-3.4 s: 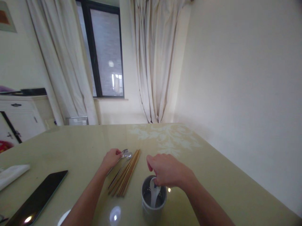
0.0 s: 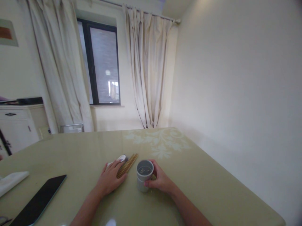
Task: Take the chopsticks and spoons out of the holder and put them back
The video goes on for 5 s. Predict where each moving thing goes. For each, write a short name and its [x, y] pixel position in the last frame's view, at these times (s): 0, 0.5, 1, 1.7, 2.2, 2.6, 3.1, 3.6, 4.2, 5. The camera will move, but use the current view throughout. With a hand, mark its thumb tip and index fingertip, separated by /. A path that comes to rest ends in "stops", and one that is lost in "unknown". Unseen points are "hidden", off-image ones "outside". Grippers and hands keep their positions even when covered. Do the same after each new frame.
grey utensil holder: [144, 176] [142, 174] [140, 176] [140, 191] [147, 191] [148, 187] stops
wooden chopstick: [126, 165] [126, 165] [126, 165] [126, 165] [132, 164] [146, 165] [153, 165] [150, 168] [141, 173] [141, 173]
wooden chopstick: hidden hidden hidden hidden hidden hidden hidden hidden [136, 168] [158, 159]
left hand: [124, 174]/[124, 163] [124, 176]/[126, 163] [128, 173]/[128, 174] [124, 175]/[124, 178] [127, 173]/[126, 178] [140, 172]/[140, 174] [132, 169]/[133, 173] [125, 173]/[126, 175] [132, 172]/[132, 175] [125, 173]/[126, 175]
right hand: [144, 188]/[144, 164] [141, 189]/[142, 163] [141, 194]/[142, 164] [149, 212]/[138, 182] [156, 205]/[145, 182] [148, 162]/[144, 164] [156, 158]/[152, 161] [149, 163]/[145, 166] [147, 162]/[145, 167] [165, 152]/[161, 147]

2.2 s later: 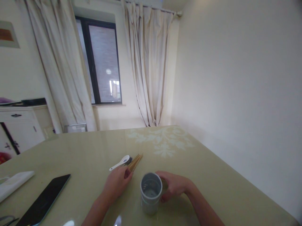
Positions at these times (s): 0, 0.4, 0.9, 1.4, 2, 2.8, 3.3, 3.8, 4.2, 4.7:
wooden chopstick: [135, 165] [149, 166] [157, 166] [153, 169] [145, 173] [145, 173] [144, 174] [150, 171] stops
wooden chopstick: hidden hidden hidden hidden [139, 167] [162, 159] [154, 167] stops
left hand: [131, 172]/[129, 177] [143, 171]/[143, 174] [135, 169]/[136, 173] [129, 173]/[129, 175] [135, 172]/[135, 175] [128, 173]/[130, 174] [141, 174]/[143, 178] [148, 180]/[151, 176] [136, 169]/[139, 167] [126, 170]/[128, 170]
right hand: [161, 205]/[149, 182] [151, 162]/[148, 163] [159, 158]/[155, 160] [152, 163]/[148, 165] [150, 162]/[148, 167] [168, 151]/[164, 146] [152, 165]/[149, 163] [152, 165]/[148, 166] [152, 165]/[150, 171] [152, 167]/[154, 171]

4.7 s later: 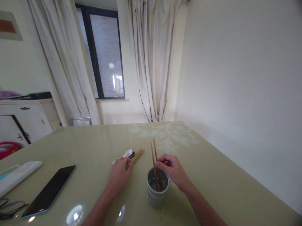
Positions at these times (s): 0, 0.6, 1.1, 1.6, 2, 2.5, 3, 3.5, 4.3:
wooden chopstick: hidden [139, 166] [151, 163] [176, 150] [163, 160] [159, 162] stops
wooden chopstick: hidden hidden hidden hidden hidden [138, 163] [151, 161] [171, 156] [161, 162]
left hand: [129, 163]/[131, 163] [134, 168]/[134, 170] [147, 164]/[147, 166] [127, 162]/[128, 164] [130, 165]/[130, 168] [137, 164]/[137, 168] [145, 162]/[146, 167] [127, 164]/[128, 165] [132, 164]/[132, 168]
right hand: [155, 162]/[157, 166] [159, 154]/[156, 165] [154, 156]/[153, 160] [181, 143]/[177, 143] [162, 153]/[159, 153] [159, 153]/[155, 159] [159, 152]/[156, 157] [177, 145]/[173, 147] [161, 155]/[160, 159]

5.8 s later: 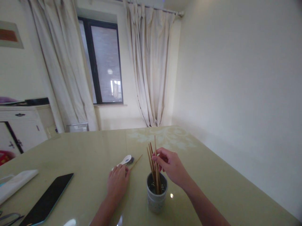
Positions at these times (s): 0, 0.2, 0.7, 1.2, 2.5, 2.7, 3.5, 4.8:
white ceramic spoon: [124, 161] [124, 161] [124, 161] [124, 162] [156, 167] [163, 166] [152, 182] [152, 182]
metal spoon: [121, 171] [121, 171] [121, 171] [121, 171] [121, 171] [121, 171] [125, 165] [169, 169]
wooden chopstick: [131, 169] [133, 168] [152, 166] [173, 161] hidden hidden hidden hidden
left hand: [127, 170]/[128, 172] [132, 168]/[133, 171] [146, 169]/[148, 171] [115, 165]/[115, 164] [139, 177]/[139, 177] [148, 184]/[148, 172] [124, 165]/[123, 163] [124, 170]/[122, 170]
right hand: [152, 156]/[154, 159] [162, 151]/[161, 159] [156, 156]/[155, 163] [177, 150]/[173, 157] [165, 166]/[160, 164] [174, 158]/[169, 158] [163, 163]/[162, 167] [177, 155]/[173, 157]

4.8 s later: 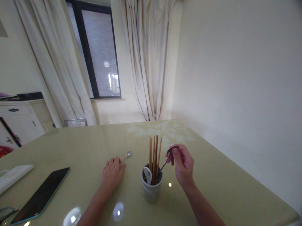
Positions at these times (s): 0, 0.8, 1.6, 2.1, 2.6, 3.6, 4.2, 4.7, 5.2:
grey utensil holder: [151, 183] [151, 183] [150, 180] [152, 174] [173, 153] [179, 152] [179, 152] [178, 152] [154, 162]
white ceramic spoon: [148, 176] [148, 176] [148, 176] [148, 168] [171, 147] [177, 145] [177, 145] [177, 145] [152, 154]
metal spoon: [166, 163] hidden [155, 161] [155, 156] [176, 139] [181, 137] [181, 137] [181, 137] [156, 145]
metal spoon: [124, 160] [153, 168] [159, 167] [159, 158] [179, 143] [184, 140] [184, 140] [184, 140] [159, 147]
left hand: [121, 163]/[120, 164] [141, 177]/[147, 169] [158, 185]/[152, 159] [159, 185]/[154, 160] [152, 173]/[145, 155] [146, 171]/[146, 175] [145, 176]/[145, 179] [134, 164]/[139, 159] [136, 159]/[138, 156]
right hand: [174, 148]/[170, 150] [161, 162]/[156, 161] [163, 157]/[164, 156] [147, 179]/[155, 162] [170, 153]/[175, 146] [134, 168]/[134, 173] [140, 165]/[136, 167] [189, 140]/[184, 140] [163, 146]/[154, 149]

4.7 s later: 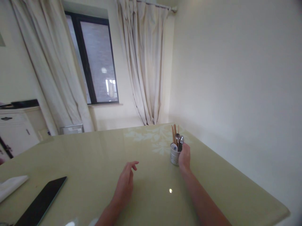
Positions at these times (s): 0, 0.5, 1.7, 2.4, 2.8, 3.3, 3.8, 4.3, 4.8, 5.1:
grey utensil holder: [176, 155] [153, 167] [137, 191] stops
white ceramic spoon: [174, 148] [150, 159] [134, 182] stops
metal spoon: [178, 141] [153, 149] [140, 168] stops
metal spoon: [181, 143] [157, 151] [144, 171] stops
wooden chopstick: hidden hidden hidden hidden hidden hidden hidden [140, 162] [142, 151] [144, 138]
wooden chopstick: hidden hidden hidden hidden [137, 165] [141, 143] [124, 143] [112, 180] [120, 178] [116, 176]
wooden chopstick: hidden hidden [122, 159] [122, 164] [125, 166] [117, 175] stops
left hand: [133, 170]/[137, 165] [134, 165]/[136, 162] [122, 158]/[124, 160] [121, 166]/[124, 164] [123, 168]/[126, 168] [129, 139]/[132, 135] [126, 142]/[127, 146] [119, 169]/[117, 169] [125, 167]/[125, 165] [129, 133]/[135, 136]
right hand: [186, 143]/[181, 143] [160, 150]/[152, 154] [140, 171]/[139, 179] [142, 142]/[142, 138] [134, 147]/[134, 142] [157, 120]/[159, 117] [136, 140]/[139, 134] [134, 142]/[139, 146] [146, 128]/[147, 130] [163, 117]/[163, 118]

